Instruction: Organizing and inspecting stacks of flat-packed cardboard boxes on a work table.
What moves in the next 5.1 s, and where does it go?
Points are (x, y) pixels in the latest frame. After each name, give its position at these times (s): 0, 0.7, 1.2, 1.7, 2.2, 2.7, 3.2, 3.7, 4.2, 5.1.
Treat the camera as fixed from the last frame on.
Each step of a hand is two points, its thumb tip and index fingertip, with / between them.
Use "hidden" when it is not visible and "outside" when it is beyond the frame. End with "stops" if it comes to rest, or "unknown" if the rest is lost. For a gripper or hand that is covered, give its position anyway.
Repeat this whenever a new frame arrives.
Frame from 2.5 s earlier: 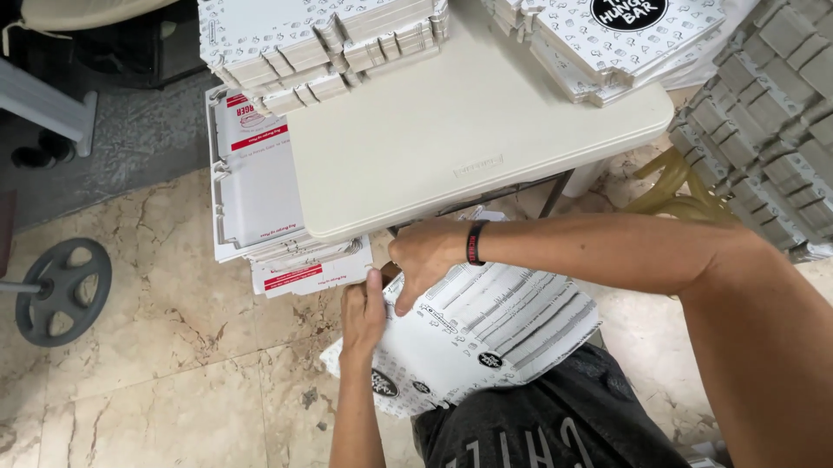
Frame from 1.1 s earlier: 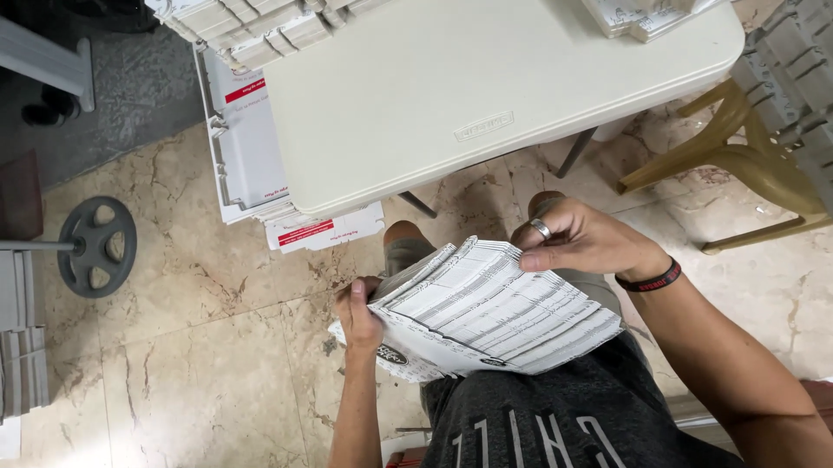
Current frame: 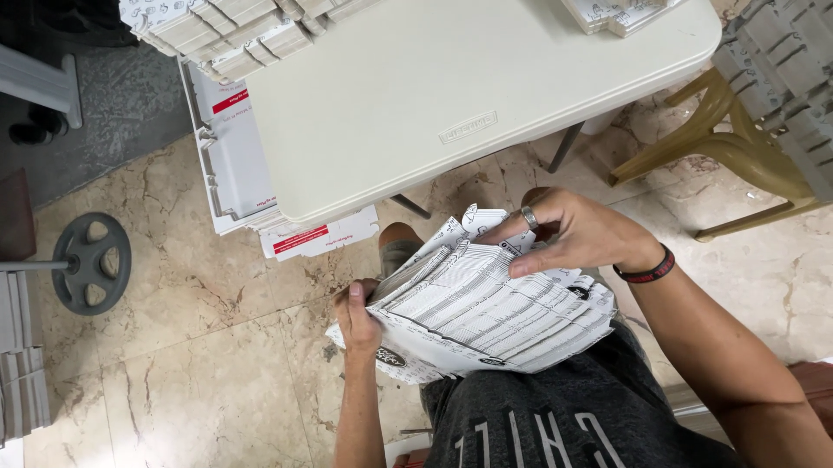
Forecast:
right hand: (510, 277)/(481, 245) (509, 244)/(479, 228) (504, 267)/(477, 239) (492, 280)/(465, 249) (500, 273)/(472, 247) (492, 279)/(465, 255) (491, 284)/(467, 251) (493, 277)/(469, 247) (488, 288)/(462, 255) (484, 282)/(459, 251)

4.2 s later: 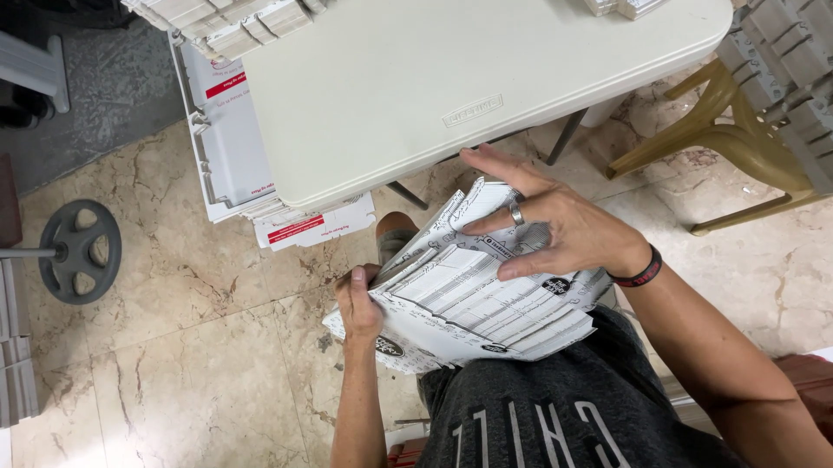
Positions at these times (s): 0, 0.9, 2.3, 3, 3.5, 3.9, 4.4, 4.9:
right hand: (495, 272)/(469, 239) (491, 266)/(466, 235) (483, 253)/(460, 229) (488, 269)/(460, 237) (485, 262)/(460, 246) (483, 274)/(458, 247) (473, 254)/(449, 243) (478, 286)/(450, 245)

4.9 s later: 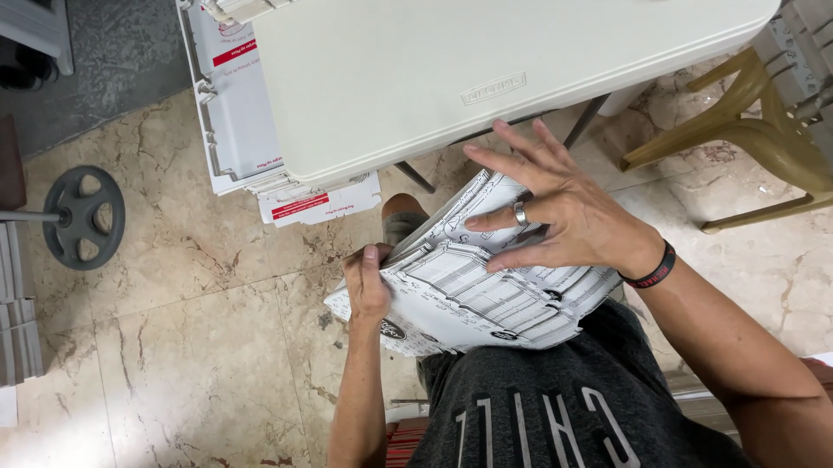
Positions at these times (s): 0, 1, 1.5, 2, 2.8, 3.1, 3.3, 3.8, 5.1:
right hand: (493, 274)/(468, 230) (485, 279)/(464, 242) (484, 260)/(467, 232) (480, 275)/(456, 241) (485, 270)/(459, 242) (474, 268)/(454, 260) (484, 275)/(460, 258) (480, 286)/(457, 253) (476, 289)/(455, 261)

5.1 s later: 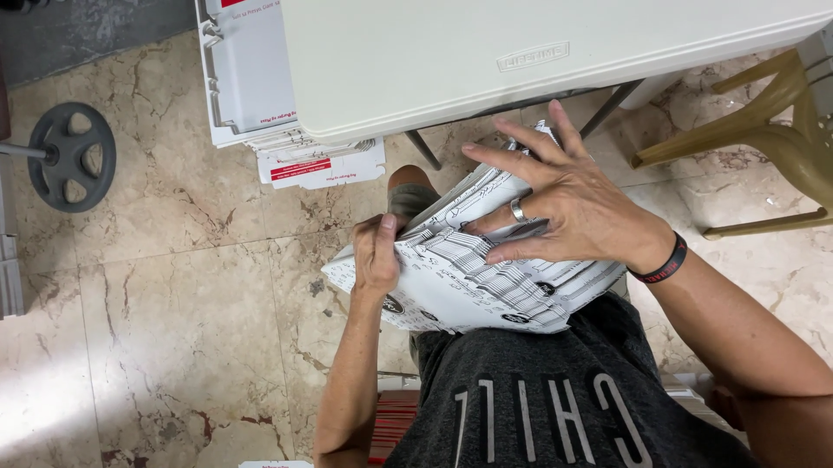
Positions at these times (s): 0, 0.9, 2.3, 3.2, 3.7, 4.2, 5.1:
thick stack of printed flat boxes: (474, 257) (474, 256) (474, 257) (483, 255) (480, 241) (491, 228) (489, 225)
a few printed flat box sheets: hidden hidden hidden hidden (460, 246) (465, 216) outside
left hand: (385, 224)/(413, 240) (389, 223)/(414, 241) (392, 221)/(416, 240) (427, 174)/(432, 217) (523, 139)/(504, 191) (496, 172)/(495, 151) outside
right hand: (492, 265)/(473, 234) (480, 266)/(461, 234) (476, 264)/(460, 237) (499, 220)/(498, 201) (564, 212)/(538, 191) (543, 211)/(541, 210) (620, 218)/(663, 176)

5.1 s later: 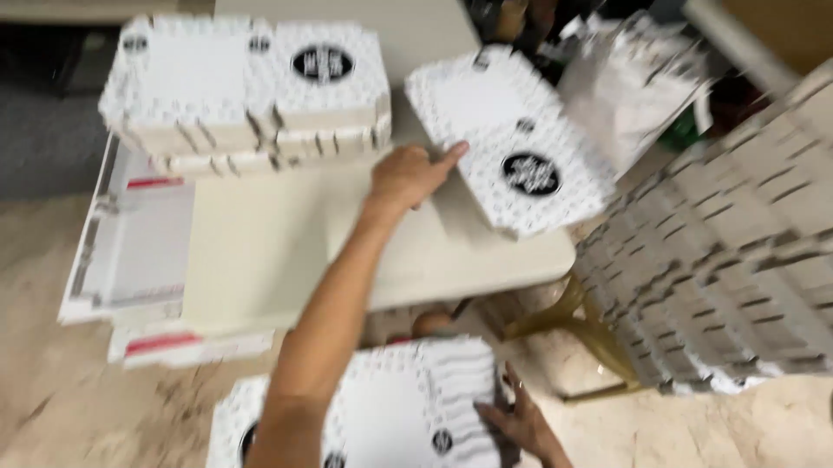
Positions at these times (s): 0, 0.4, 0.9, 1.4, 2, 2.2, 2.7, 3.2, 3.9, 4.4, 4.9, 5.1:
thick stack of printed flat boxes: (371, 409) (355, 431) (369, 414) (308, 220) (286, 218) (294, 247) (290, 254) stops
thin stack of printed flat boxes: (508, 146) (508, 146) (508, 146) (508, 146) (508, 146) (508, 146) (508, 146) (514, 138) (511, 133) (579, 135) (423, 322) (389, 403)
left hand: (465, 155)/(430, 194) (221, 427)/(234, 411) (243, 458)/(222, 435) (161, 241)/(128, 198) (157, 208)/(146, 209) (185, 221)/(133, 237) (192, 212)/(134, 223) (511, 199)/(470, 169) (511, 211)/(473, 180) (451, 305)/(471, 257) (282, 365)/(273, 310) (270, 426)/(268, 399)
right hand: (481, 401)/(509, 361) (469, 367)/(467, 370) (464, 403)/(495, 364) (426, 224)/(455, 175) (411, 183)/(442, 183) (397, 204)/(420, 221) (541, 125)/(571, 134) (568, 153)/(590, 146) (551, 134)/(578, 126) (623, 165)/(608, 164) (730, 328)/(606, 247) (509, 388)/(505, 365)

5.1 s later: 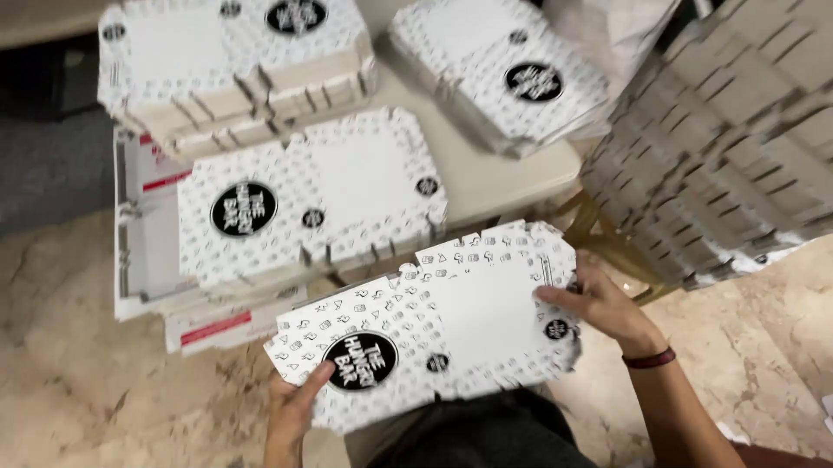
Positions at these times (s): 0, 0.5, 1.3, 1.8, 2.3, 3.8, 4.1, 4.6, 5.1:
thin stack of printed flat boxes: (429, 325) (422, 358) (452, 320) (444, 357) (414, 378) (441, 377) stops
left hand: (327, 365)/(321, 345) (344, 391)/(333, 360) (385, 374)/(378, 390) (324, 392)/(334, 354) (324, 366)/(347, 355) (348, 330)/(367, 362) (341, 334)/(361, 366) (339, 337)/(359, 368) (338, 340)/(357, 370)
right hand: (539, 291)/(532, 273) (520, 361)/(512, 320) (517, 311)/(545, 344) (504, 272)/(521, 273) (433, 285)/(451, 303) (478, 371)/(485, 378) (473, 367)/(486, 379) (474, 363)/(480, 377) (473, 358)/(470, 369)

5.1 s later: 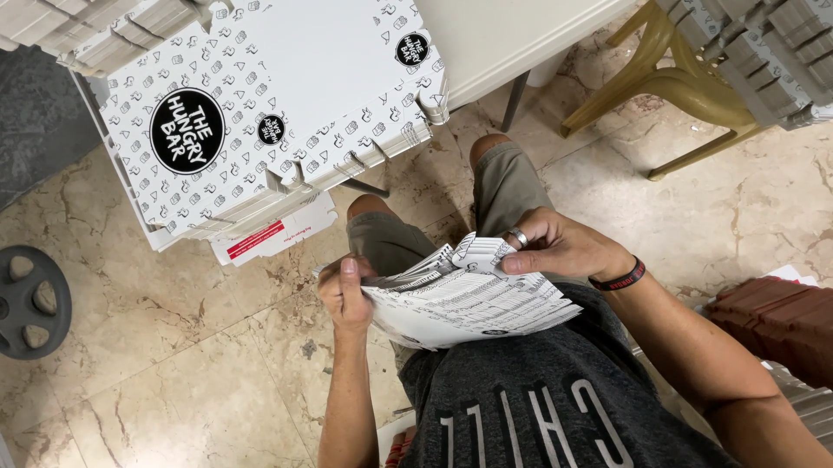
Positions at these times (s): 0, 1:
right hand: (499, 266)/(498, 277) (497, 278)/(472, 251)

